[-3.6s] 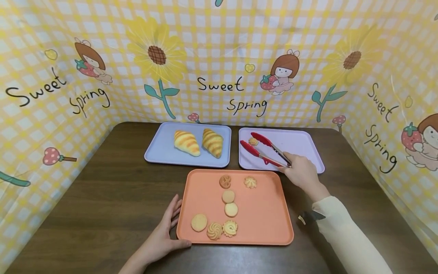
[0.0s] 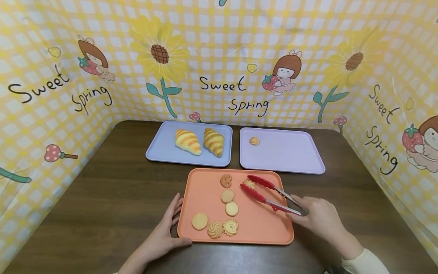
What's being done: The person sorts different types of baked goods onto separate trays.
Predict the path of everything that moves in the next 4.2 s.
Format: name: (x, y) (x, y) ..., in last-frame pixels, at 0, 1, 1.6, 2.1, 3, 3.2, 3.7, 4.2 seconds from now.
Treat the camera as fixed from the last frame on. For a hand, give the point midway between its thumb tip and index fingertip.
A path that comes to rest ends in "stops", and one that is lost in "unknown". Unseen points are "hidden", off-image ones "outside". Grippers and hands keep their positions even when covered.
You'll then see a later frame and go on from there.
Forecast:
red-tipped metal tongs: (274, 196) (274, 195) (275, 196) (276, 191) (284, 163) (283, 158) (282, 152) (283, 152)
small star-shaped piped cookie: (249, 183) (250, 182) (252, 182) (253, 176) (264, 150) (266, 146) (269, 142) (269, 142)
right hand: (279, 205) (281, 203) (281, 205) (283, 201) (288, 173) (287, 169) (284, 161) (283, 160)

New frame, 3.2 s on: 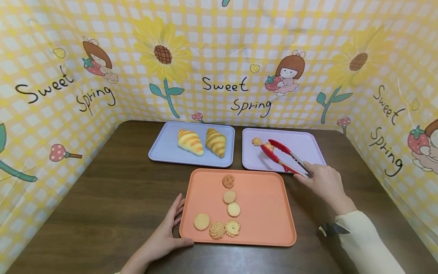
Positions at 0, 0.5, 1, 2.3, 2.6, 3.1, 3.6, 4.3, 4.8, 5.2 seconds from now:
red-tipped metal tongs: (286, 159) (285, 153) (285, 153) (283, 160) (276, 167) (265, 183) (259, 201) (258, 207) stops
right hand: (290, 170) (287, 162) (286, 161) (287, 169) (281, 177) (272, 190) (267, 208) (265, 214) stops

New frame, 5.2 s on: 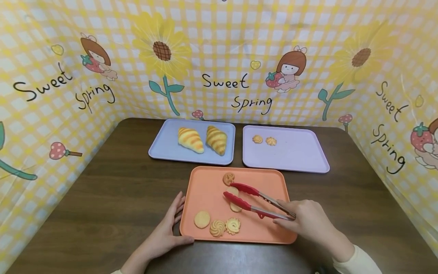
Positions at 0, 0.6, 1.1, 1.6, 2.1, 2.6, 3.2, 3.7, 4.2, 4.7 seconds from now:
red-tipped metal tongs: (259, 203) (265, 195) (269, 192) (276, 180) (288, 165) (300, 153) (305, 152) (306, 151) (300, 156) (281, 174)
plain round biscuit: (233, 191) (238, 182) (243, 179) (252, 167) (267, 154) (282, 143) (287, 144) stops
right hand: (266, 210) (272, 205) (275, 200) (282, 188) (292, 175) (302, 165) (307, 160) (308, 160) (304, 166) (287, 183)

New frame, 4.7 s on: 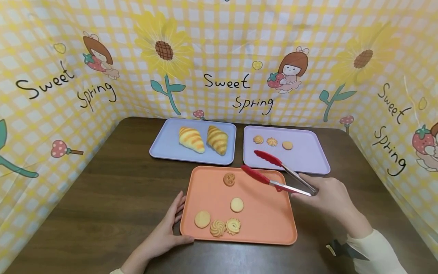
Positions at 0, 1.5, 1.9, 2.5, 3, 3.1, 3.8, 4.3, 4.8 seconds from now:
red-tipped metal tongs: (281, 174) (254, 189) (253, 190) (252, 192) (255, 191) (255, 191) (262, 186) (275, 170) (281, 162)
brown chocolate chip cookie: (229, 179) (229, 179) (227, 180) (230, 184) (230, 182) (230, 182) (234, 176) (249, 158) (259, 150)
right hand: (287, 184) (261, 195) (260, 196) (259, 197) (262, 197) (263, 197) (269, 193) (280, 179) (285, 173)

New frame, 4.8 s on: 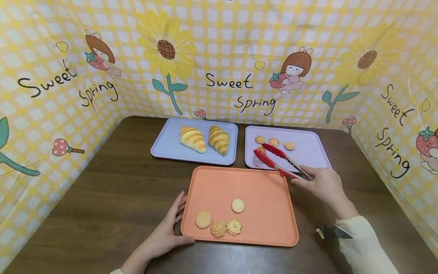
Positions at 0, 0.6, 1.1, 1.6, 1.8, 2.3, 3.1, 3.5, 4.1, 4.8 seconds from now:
red-tipped metal tongs: (283, 163) (282, 164) (283, 164) (279, 171) (272, 182) (248, 208) (234, 214) stops
large plain round biscuit: (203, 219) (203, 219) (203, 219) (203, 219) (203, 219) (203, 219) (203, 219) (201, 214) (201, 211) (201, 210)
swirl butter cookie: (219, 228) (219, 228) (219, 228) (219, 228) (219, 228) (219, 228) (219, 228) (216, 222) (217, 217) (218, 216)
right hand: (287, 173) (285, 173) (286, 173) (285, 181) (279, 190) (258, 212) (243, 216) (244, 214) (239, 215) (240, 216)

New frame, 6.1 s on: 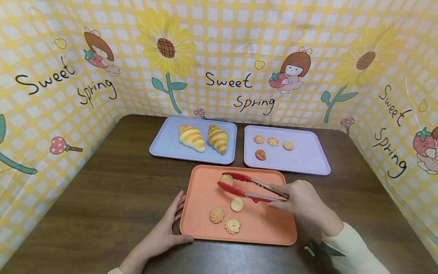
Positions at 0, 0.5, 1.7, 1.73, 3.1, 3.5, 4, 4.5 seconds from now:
red-tipped metal tongs: (253, 188) (271, 174) (297, 163) (297, 164) (284, 164) (267, 187) (255, 209) (249, 213)
large plain round biscuit: (227, 180) (245, 164) (278, 154) stops
right hand: (260, 195) (275, 183) (299, 173) (299, 173) (287, 175) (273, 193) (262, 211) (256, 216)

